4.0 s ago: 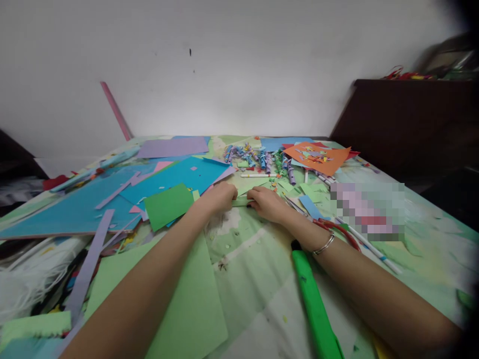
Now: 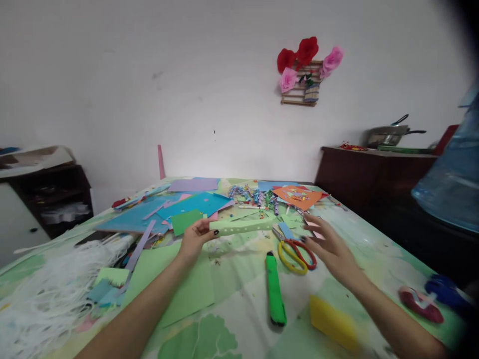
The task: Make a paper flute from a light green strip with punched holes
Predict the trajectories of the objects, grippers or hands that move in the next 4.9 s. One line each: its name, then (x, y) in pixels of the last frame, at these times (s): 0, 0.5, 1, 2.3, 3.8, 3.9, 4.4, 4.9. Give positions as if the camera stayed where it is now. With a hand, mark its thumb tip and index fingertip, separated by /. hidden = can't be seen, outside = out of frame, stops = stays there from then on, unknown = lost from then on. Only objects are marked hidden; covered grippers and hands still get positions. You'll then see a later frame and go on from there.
light green paper strip with punched holes: (241, 226) (241, 242) (245, 245) (246, 255) (251, 248) stops
left hand: (220, 231)/(216, 223) (219, 240)/(224, 228) (238, 249)/(239, 251) (238, 258)/(243, 261) (247, 251)/(247, 252) (246, 251)/(246, 253) stops
right hand: (294, 233)/(294, 216) (261, 240)/(258, 236) (257, 252)/(251, 247) (253, 258)/(249, 261) (259, 250)/(257, 252) (259, 250)/(257, 253) (261, 250)/(257, 250) (253, 251)/(255, 247)

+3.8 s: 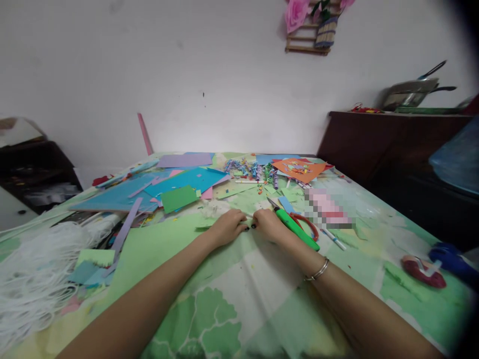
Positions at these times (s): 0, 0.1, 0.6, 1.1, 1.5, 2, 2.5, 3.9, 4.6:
light green paper strip with punched holes: (249, 222) (249, 223) (250, 221) (249, 221) (244, 225) (244, 226) (240, 229) (230, 230) (233, 226)
left hand: (245, 226)/(245, 227) (244, 226)/(244, 228) (243, 224)/(241, 227) (241, 224)/(241, 226) (239, 227)/(237, 230) (237, 231)/(236, 231) (229, 236)/(230, 236) (217, 234)/(221, 236) (218, 231)/(223, 234)
right hand: (258, 224)/(255, 227) (258, 225)/(255, 227) (259, 224)/(255, 225) (250, 225)/(254, 221) (252, 228)/(249, 225) (253, 229)/(247, 228) (254, 233)/(247, 233) (244, 234)/(239, 235) (238, 231)/(240, 230)

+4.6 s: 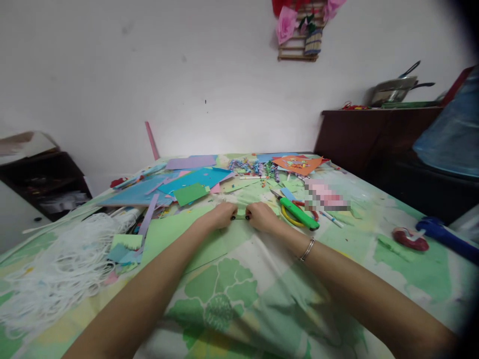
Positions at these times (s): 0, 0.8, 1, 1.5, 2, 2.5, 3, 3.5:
left hand: (229, 218)/(233, 220) (223, 216)/(223, 219) (224, 216)/(224, 220) (239, 222)/(242, 208) (240, 221)/(242, 217) (240, 221)/(243, 223) (240, 219)/(242, 219) (215, 184)/(219, 182)
right hand: (246, 217)/(248, 217) (263, 215)/(259, 219) (266, 215)/(262, 218) (260, 216)/(259, 215) (259, 217)/(256, 216) unknown

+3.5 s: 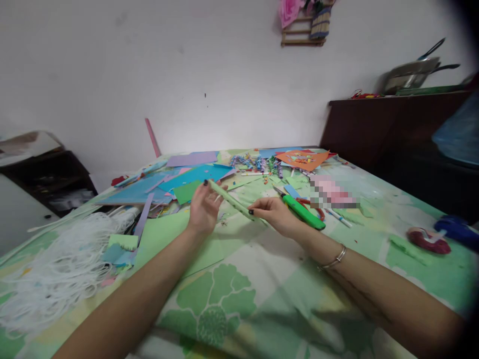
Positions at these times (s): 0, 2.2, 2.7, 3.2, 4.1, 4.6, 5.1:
light green paper strip with punched holes: (237, 204) (241, 213) (241, 211) (242, 213) (247, 215) (248, 217) (254, 216)
left hand: (213, 183)/(217, 181) (236, 188)/(251, 199) (236, 189)/(252, 200) (237, 190)/(253, 203) (246, 195)/(255, 216) (251, 198)/(250, 221) (258, 201)/(259, 212)

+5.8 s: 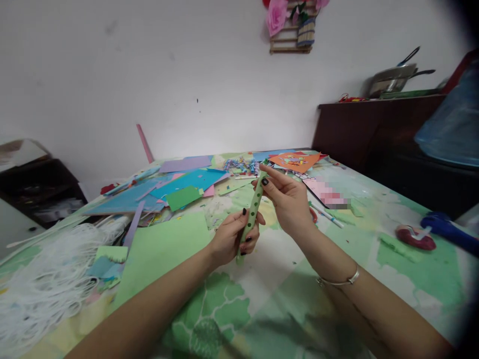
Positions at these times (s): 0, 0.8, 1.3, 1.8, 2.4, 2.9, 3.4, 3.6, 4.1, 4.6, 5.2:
light green paper strip with punched holes: (252, 213) (244, 198) (242, 206) (261, 193) (253, 200) (252, 200) (254, 192) (247, 184) (240, 177) stops
left hand: (252, 210)/(263, 222) (235, 208)/(234, 205) (240, 212)/(240, 210) (239, 208)/(235, 204) (238, 209)/(237, 207) (225, 199)/(226, 204) (240, 216)/(245, 214) (240, 212)/(240, 207) (241, 210)/(233, 208) (244, 211)/(241, 206) (245, 211)/(250, 202)
right hand: (263, 180)/(260, 166) (271, 185)/(269, 176) (250, 202)/(247, 209) (257, 200)/(251, 206) (256, 200)/(251, 208) (256, 199)/(250, 207) (255, 202)/(247, 208) (250, 204)/(244, 204) (243, 213)/(240, 214) (243, 212)/(243, 218) (240, 210)/(243, 214)

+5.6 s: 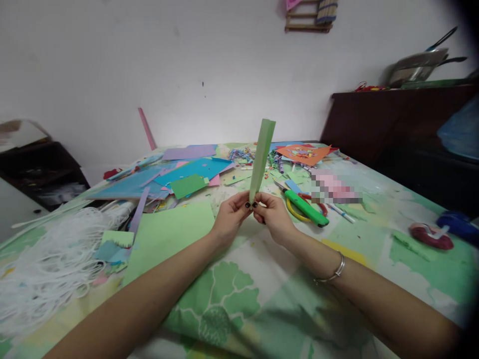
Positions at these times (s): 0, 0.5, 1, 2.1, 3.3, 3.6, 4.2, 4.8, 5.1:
light green paper strip with punched holes: (260, 164) (246, 162) (223, 179) (215, 189) (240, 173) (267, 190) (268, 192) (264, 203) (263, 204)
left hand: (256, 203)/(257, 192) (254, 198)/(257, 195) (245, 191)/(242, 188) (245, 194)/(240, 193) (247, 193)/(246, 196) (263, 209)/(264, 209) (266, 211)/(268, 215) (264, 208)/(273, 215) (256, 200)/(267, 223)
right hand: (248, 202)/(253, 207) (252, 199)/(252, 202) (254, 201)/(256, 193) (255, 199)/(257, 195) (253, 197)/(252, 192) (275, 177)/(277, 174) (273, 182)/(274, 176) (268, 186)/(267, 169) (267, 189)/(264, 170)

